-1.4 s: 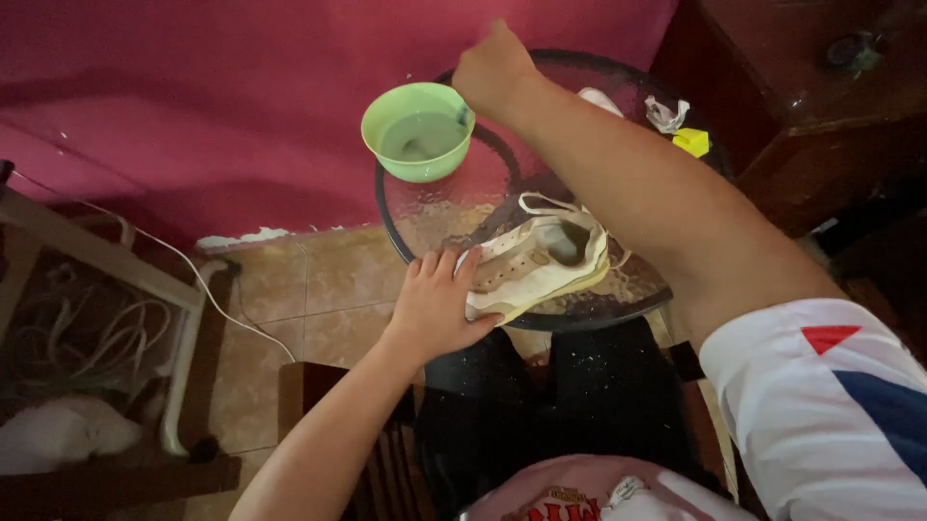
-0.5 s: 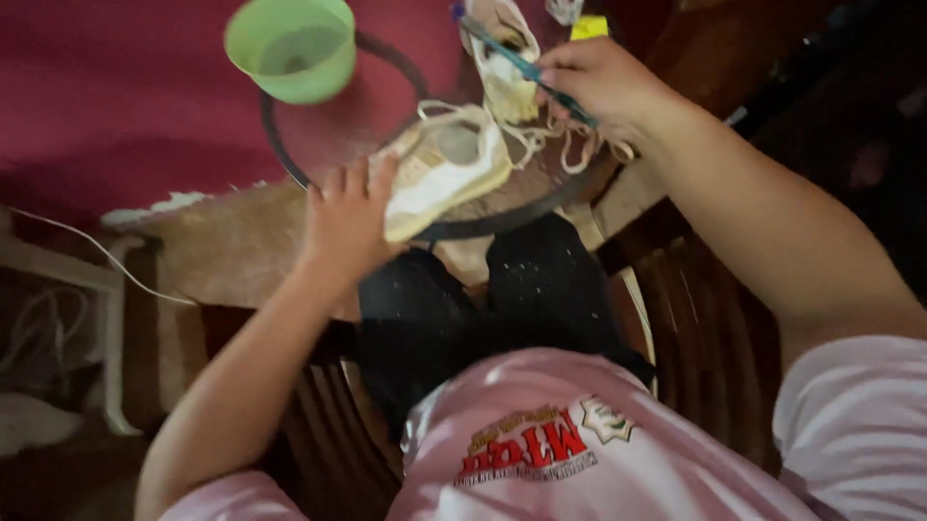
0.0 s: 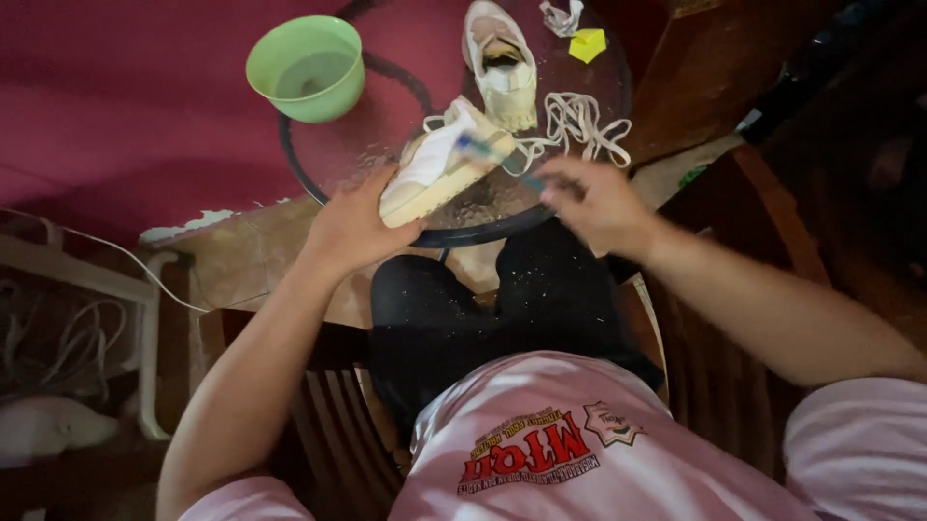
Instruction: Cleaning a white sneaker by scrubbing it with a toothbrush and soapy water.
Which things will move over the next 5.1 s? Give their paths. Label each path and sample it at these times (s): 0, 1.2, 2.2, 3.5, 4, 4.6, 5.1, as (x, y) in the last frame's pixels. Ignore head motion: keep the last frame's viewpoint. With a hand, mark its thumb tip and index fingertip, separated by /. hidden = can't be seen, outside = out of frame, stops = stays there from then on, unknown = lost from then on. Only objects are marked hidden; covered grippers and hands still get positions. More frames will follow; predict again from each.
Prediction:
white and beige sneaker: (439, 166) (452, 170) (460, 186) (509, 153) (475, 189) (473, 201) (467, 204)
blue toothbrush: (510, 165) (545, 155) (556, 162) (584, 93) (534, 156) (542, 221) (507, 254)
left hand: (428, 229)/(400, 165) (437, 239)/(405, 176) (425, 255)/(414, 181) (487, 191)/(490, 104) (479, 240)/(464, 155) (456, 250)/(471, 182) (456, 261)/(460, 201)
right hand: (539, 195)/(531, 170) (570, 191)/(559, 179) (573, 182)/(569, 170) (594, 156)/(577, 140) (553, 200)/(529, 186) (592, 218)/(594, 216) (549, 241)/(536, 233)

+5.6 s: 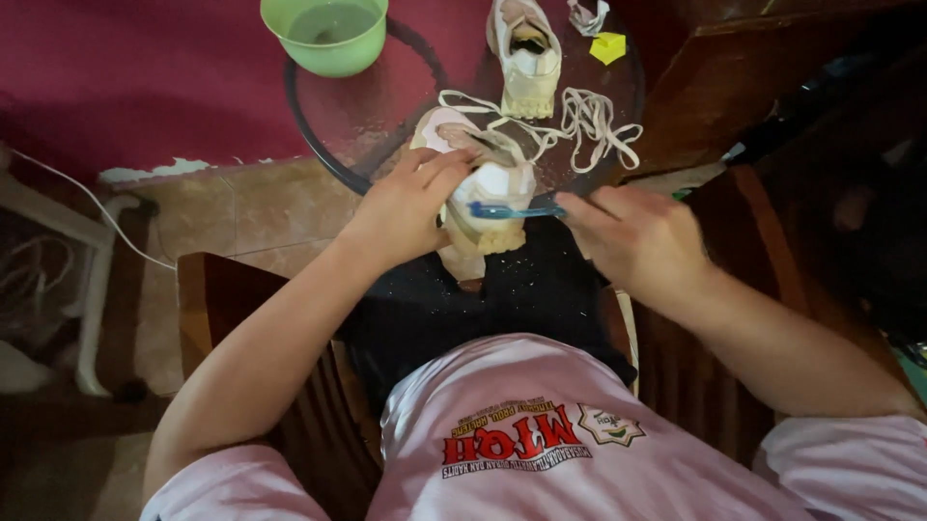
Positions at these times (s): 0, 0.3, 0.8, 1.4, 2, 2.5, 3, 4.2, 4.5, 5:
white and beige sneaker: (478, 178) (472, 176) (471, 177) (467, 165) (479, 161) (485, 163) (483, 158) (464, 142) stops
blue toothbrush: (524, 211) (531, 212) (518, 211) (541, 213) (507, 220) (538, 189) (509, 222) (470, 205) (479, 175) (452, 206)
left hand: (448, 228)/(467, 173) (467, 226)/(463, 169) (470, 225)/(456, 167) (486, 258)/(459, 167) (481, 254)/(466, 189) (481, 251)/(460, 188) (465, 251)/(435, 174) (430, 242)/(390, 174) stops
right hand: (576, 215)/(564, 207) (591, 216)/(571, 206) (553, 214)/(536, 199) (576, 208)/(563, 199) (545, 217)/(529, 204) (572, 192)/(563, 180) (551, 219)/(533, 207) (512, 189)/(502, 187) (514, 172)/(506, 171) (494, 192)/(490, 189)

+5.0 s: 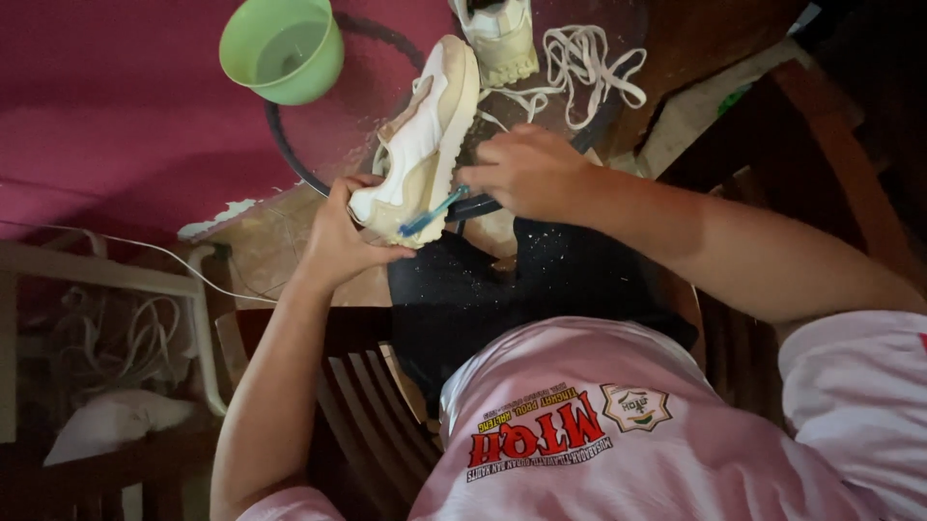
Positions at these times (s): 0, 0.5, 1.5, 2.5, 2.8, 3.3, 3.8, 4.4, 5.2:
white and beige sneaker: (423, 145) (418, 144) (426, 145) (409, 164) (406, 166) (399, 162) (398, 170) (402, 173) (407, 156)
blue toothbrush: (439, 210) (469, 149) (450, 216) (445, 219) (505, 135) (487, 169) (470, 192) (491, 163) (470, 170)
left hand: (415, 255)/(361, 200) (411, 256)/(363, 192) (421, 254)/(371, 183) (388, 251)/(346, 219) (387, 245)/(344, 210) (373, 232)/(339, 199) (374, 218)/(338, 203) (377, 221)/(333, 182) (372, 198)/(325, 164)
right hand: (479, 183)/(475, 181) (502, 156)/(489, 145) (492, 203)/(481, 203) (484, 203)/(465, 194) (555, 157)/(540, 137) (506, 181)/(512, 175) (503, 203)/(492, 195) (524, 173)/(519, 162) (506, 171)/(494, 161)

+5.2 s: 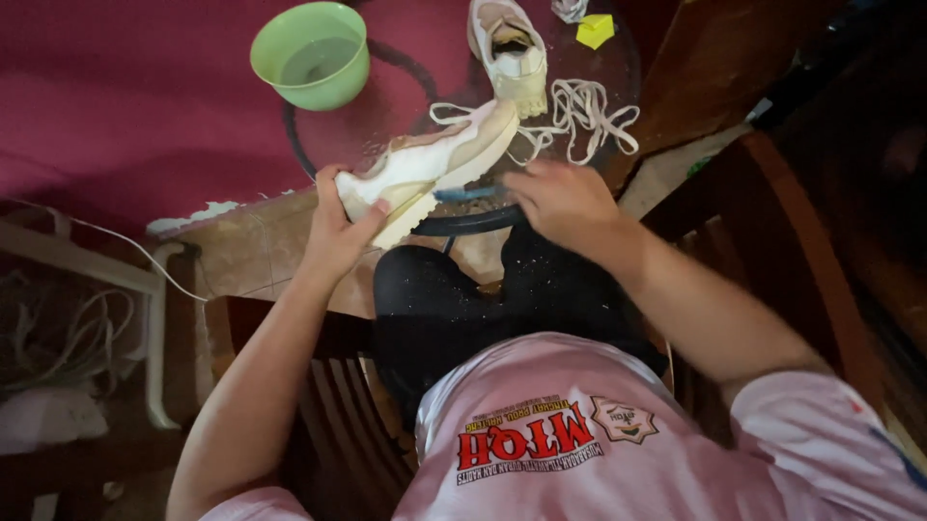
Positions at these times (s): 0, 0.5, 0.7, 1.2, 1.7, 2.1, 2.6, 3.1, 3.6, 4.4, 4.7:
white and beige sneaker: (427, 169) (427, 179) (429, 181) (436, 186) stops
blue toothbrush: (481, 191) (520, 165) (545, 149) (588, 132) (577, 140) (582, 135) (573, 143) (559, 153) (574, 138) (561, 145) (550, 147)
right hand: (514, 196)/(503, 186) (562, 157)/(541, 151) (580, 142)/(563, 138) (628, 132)/(608, 127) (614, 141)/(598, 134) (613, 145)/(602, 136) (605, 155)/(588, 143) (592, 159)/(578, 152) (605, 149)/(592, 138) (596, 153)/(583, 142) (587, 154)/(573, 141)

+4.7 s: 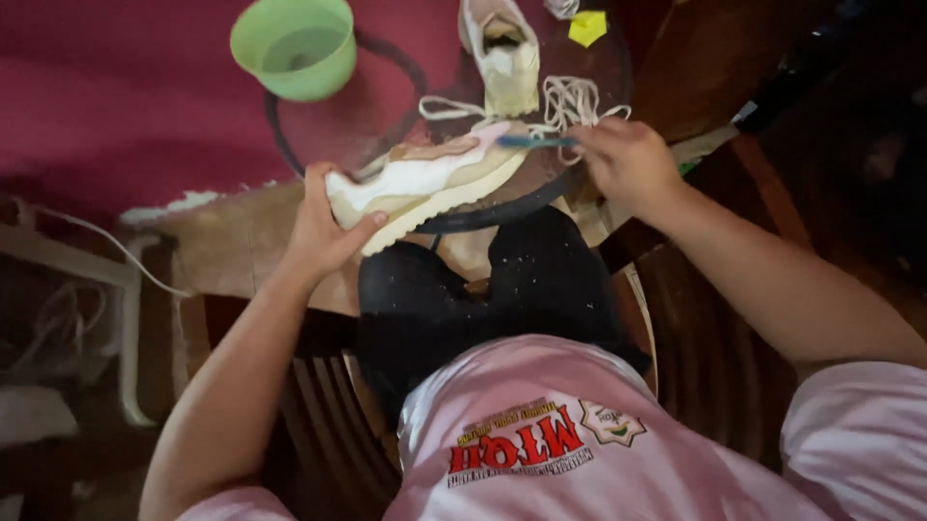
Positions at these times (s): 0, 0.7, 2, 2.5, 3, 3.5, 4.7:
blue toothbrush: (542, 142) (539, 145) (534, 162) (547, 137) (548, 138) (551, 146) (555, 142)
right hand: (579, 150)/(565, 137) (582, 160)/(566, 151) (578, 175)/(561, 165) (590, 160)/(577, 149) (589, 151)/(573, 137) (581, 158)/(571, 148) (586, 157)/(577, 150)

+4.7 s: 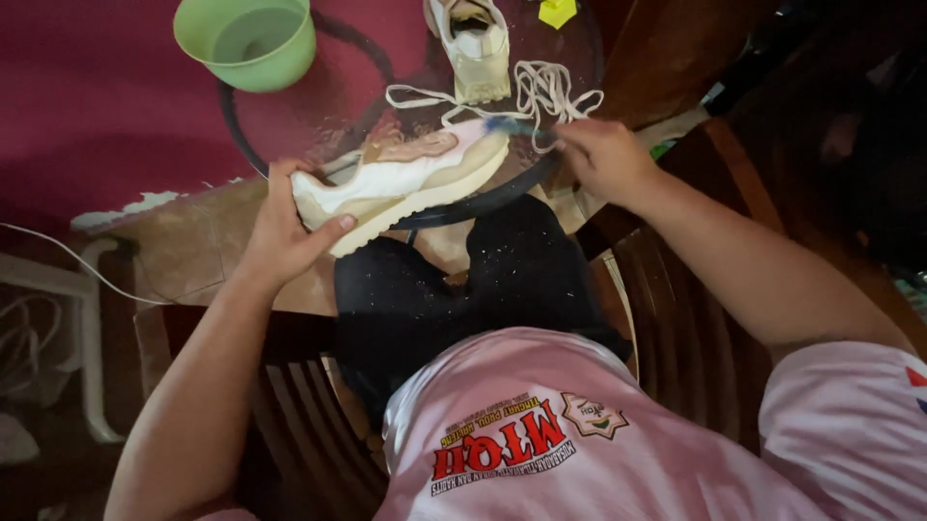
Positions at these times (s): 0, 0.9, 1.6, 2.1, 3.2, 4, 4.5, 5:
blue toothbrush: (527, 130) (526, 147) (512, 144) (531, 129) (490, 185) (541, 125) (513, 162) (552, 109)
left hand: (353, 217)/(307, 162) (331, 193)/(304, 168) (331, 191)/(307, 169) (329, 191)/(304, 167) (401, 217)/(398, 166) (382, 206)/(386, 168) (381, 213)/(387, 169) (381, 223)/(383, 183)
right hand: (559, 145)/(549, 138) (561, 151)/(553, 137) (553, 157)/(544, 145) (563, 141)/(556, 132) (535, 189)/(523, 183) (591, 133)/(573, 127) (571, 162)/(541, 151) (600, 117)/(583, 105)

